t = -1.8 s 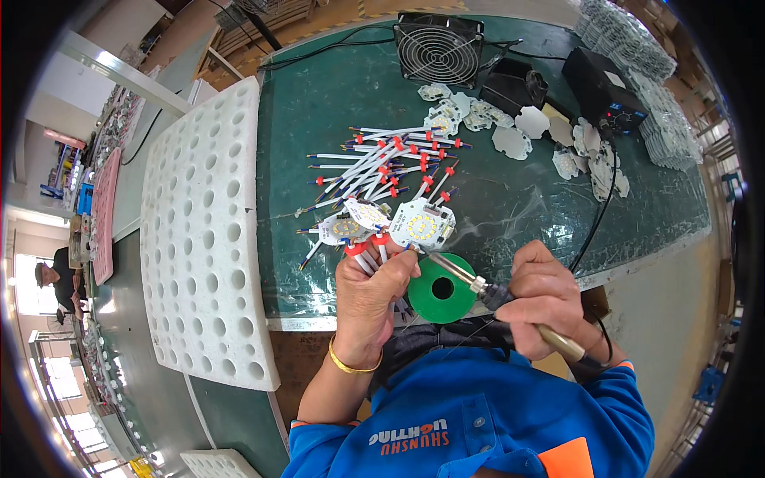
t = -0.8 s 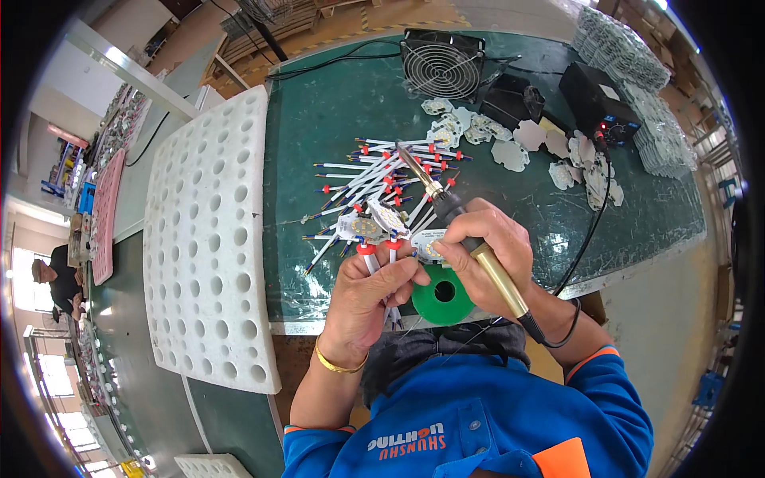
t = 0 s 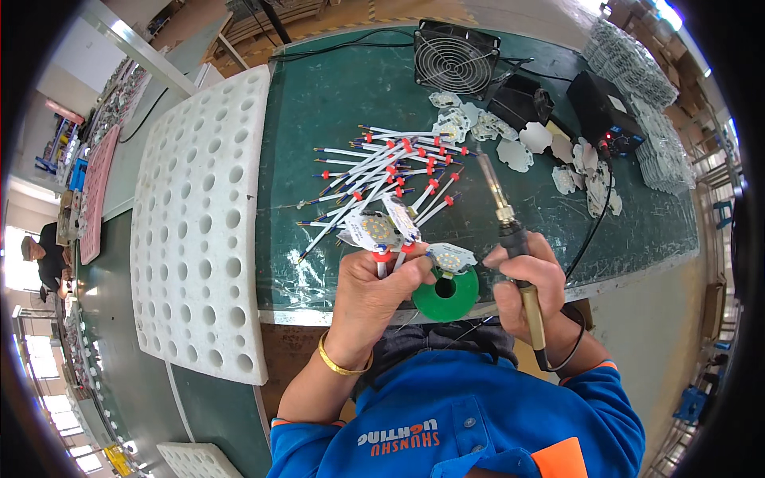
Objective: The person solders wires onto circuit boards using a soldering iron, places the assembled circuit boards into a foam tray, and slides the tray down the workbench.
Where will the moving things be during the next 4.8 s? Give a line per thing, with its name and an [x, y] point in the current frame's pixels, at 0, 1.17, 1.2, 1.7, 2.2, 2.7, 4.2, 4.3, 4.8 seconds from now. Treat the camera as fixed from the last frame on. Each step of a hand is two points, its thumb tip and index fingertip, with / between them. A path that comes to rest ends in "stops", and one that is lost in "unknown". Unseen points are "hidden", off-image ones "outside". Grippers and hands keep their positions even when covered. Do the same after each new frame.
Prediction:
soldering iron with gold handle: [516, 245] [513, 310] [513, 309] [505, 307] [484, 220] [475, 216] [464, 207] stops
bunch of white wires with LED boards: [392, 245] [394, 248] [394, 247] [392, 240] [386, 233] [387, 230] [379, 226] [379, 225] [386, 217]
left hand: [424, 264]/[429, 249] [423, 269]/[428, 254] [423, 269]/[428, 254] [419, 259]/[426, 249] [411, 247]/[418, 248] [409, 246]/[417, 248] [409, 237]/[409, 223] [410, 234]/[408, 222] [417, 229]/[419, 226]
right hand: [486, 280]/[507, 262] [519, 320]/[511, 322] [520, 319]/[512, 321] [512, 319]/[503, 318] [463, 247]/[475, 229] [466, 238]/[470, 222] [452, 231]/[460, 204] stops

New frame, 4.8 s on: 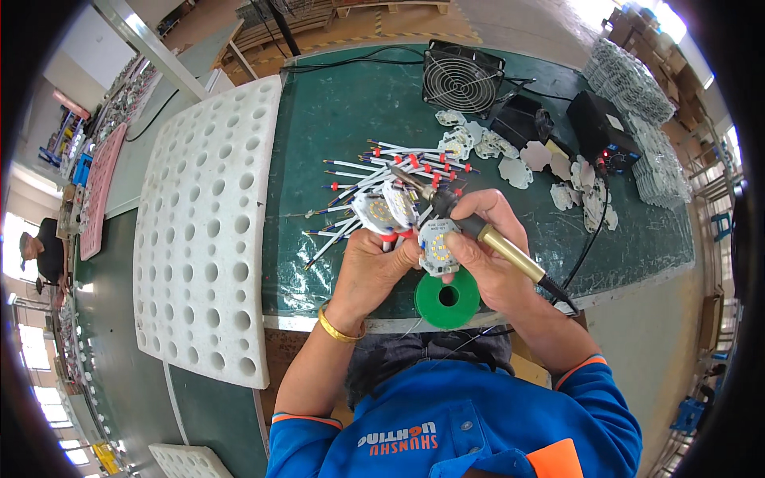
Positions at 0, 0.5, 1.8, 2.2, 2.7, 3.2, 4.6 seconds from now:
soldering iron with gold handle: [463, 217] [480, 197] [514, 174] [503, 154] [498, 159] [515, 155] [484, 186]
bunch of white wires with LED boards: [392, 229] [360, 211] [391, 181] [401, 187] [399, 186] [400, 185] [384, 203]
white LED circuit board: hidden hidden [477, 186] [453, 166] [451, 176] [462, 175] [440, 185]
left hand: [421, 241]/[422, 239] [395, 216]/[398, 210] [409, 186]/[414, 180] [417, 192]/[430, 198] [419, 192]/[429, 197] [419, 190]/[424, 189] [424, 206]/[420, 201]
right hand: [454, 239]/[456, 217] [472, 212]/[474, 202] [490, 188]/[498, 179] [467, 170]/[489, 157] [464, 176]/[486, 164] [475, 181]/[497, 163] [450, 200]/[467, 179]

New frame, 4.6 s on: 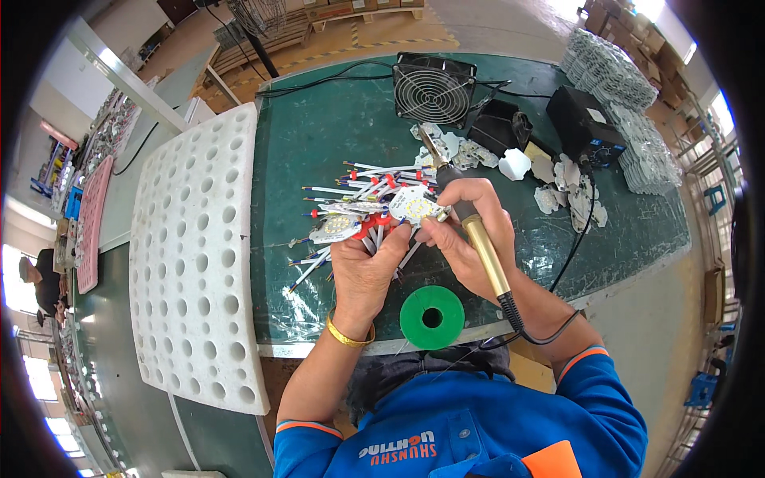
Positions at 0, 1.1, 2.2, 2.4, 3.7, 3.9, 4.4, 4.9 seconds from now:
soldering iron with gold handle: [461, 203] [497, 347] [478, 347] [487, 347] [498, 263] [445, 237] [447, 260] [453, 270]
bunch of white wires with LED boards: [362, 228] [363, 286] [362, 287] [361, 286] [365, 281] [365, 277] [364, 281] [367, 285]
white LED circuit board: [417, 206] [417, 268] [415, 268] [413, 267] [418, 266] [421, 268] [421, 283] [423, 289]
left hand: [403, 228]/[399, 222] [403, 292]/[403, 292] [402, 294]/[402, 294] [398, 292]/[398, 290] [400, 289]/[399, 288] [404, 290]/[402, 286] [388, 292]/[395, 282] [399, 294]/[403, 288]
right hand: [427, 220]/[444, 198] [494, 382]/[489, 357] [474, 348]/[470, 351] [481, 350]/[477, 352] [476, 291]/[480, 270] [437, 263]/[440, 241] [436, 280]/[441, 269] [438, 288]/[446, 279]

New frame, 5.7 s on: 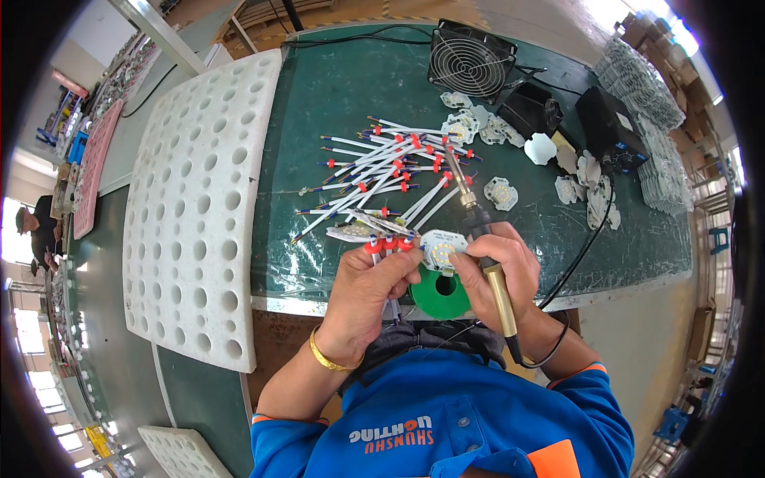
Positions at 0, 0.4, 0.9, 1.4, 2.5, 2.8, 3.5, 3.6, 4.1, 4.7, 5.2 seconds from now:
soldering iron with gold handle: [483, 241] [459, 255] [558, 239] [485, 147] [535, 261] [528, 262] [543, 233] [538, 208] [500, 175] [495, 178] [484, 189]
bunch of white wires with LED boards: [381, 243] [333, 235] [385, 240] [348, 183] [341, 185] [340, 186] [354, 184] [359, 185] [369, 181] [356, 215] [374, 189]
white LED circuit board: [443, 251] [390, 218] [399, 215] [420, 177] [444, 182] [445, 184] [438, 196] [442, 197] [460, 205] [455, 209] [451, 225]
left hand: [412, 253]/[420, 248] [365, 235]/[370, 224] [424, 229]/[413, 214] [383, 186]/[394, 181] [387, 203]/[403, 192] [391, 205]/[407, 193] [391, 196]/[409, 191] [393, 195]/[413, 190] [415, 200]/[423, 191] [417, 226]/[406, 199] [420, 208]/[422, 199]
right hand: [459, 255]/[476, 247] [446, 279]/[445, 267] [450, 263]/[472, 270] [428, 189]/[463, 156] [539, 288]/[538, 276] [533, 283]/[532, 281] [540, 261]/[544, 244] [528, 238]/[531, 212] [479, 198]/[496, 183] [469, 199]/[488, 179] [467, 214]/[483, 186]

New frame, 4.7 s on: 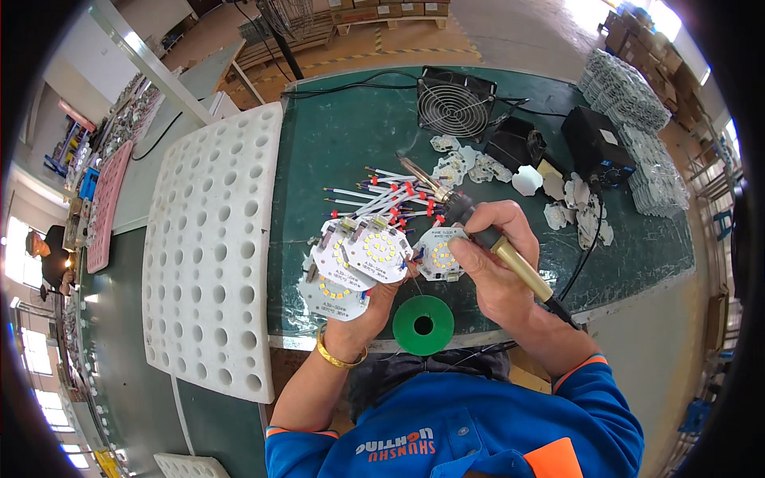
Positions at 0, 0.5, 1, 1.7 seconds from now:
soldering iron with gold handle: [473, 223] [463, 236] [516, 220] [506, 234]
bunch of white wires with LED boards: [356, 265] [369, 242] [319, 235] [179, 173]
white LED circuit board: [441, 255] [436, 270] [298, 216] hidden
left hand: [409, 271]/[399, 248] [409, 257]/[412, 247] [337, 233]/[348, 223] [192, 174]/[192, 167]
right hand: [451, 245]/[468, 225] [449, 259]/[463, 233] [504, 225]/[510, 212] [501, 250]/[499, 231]

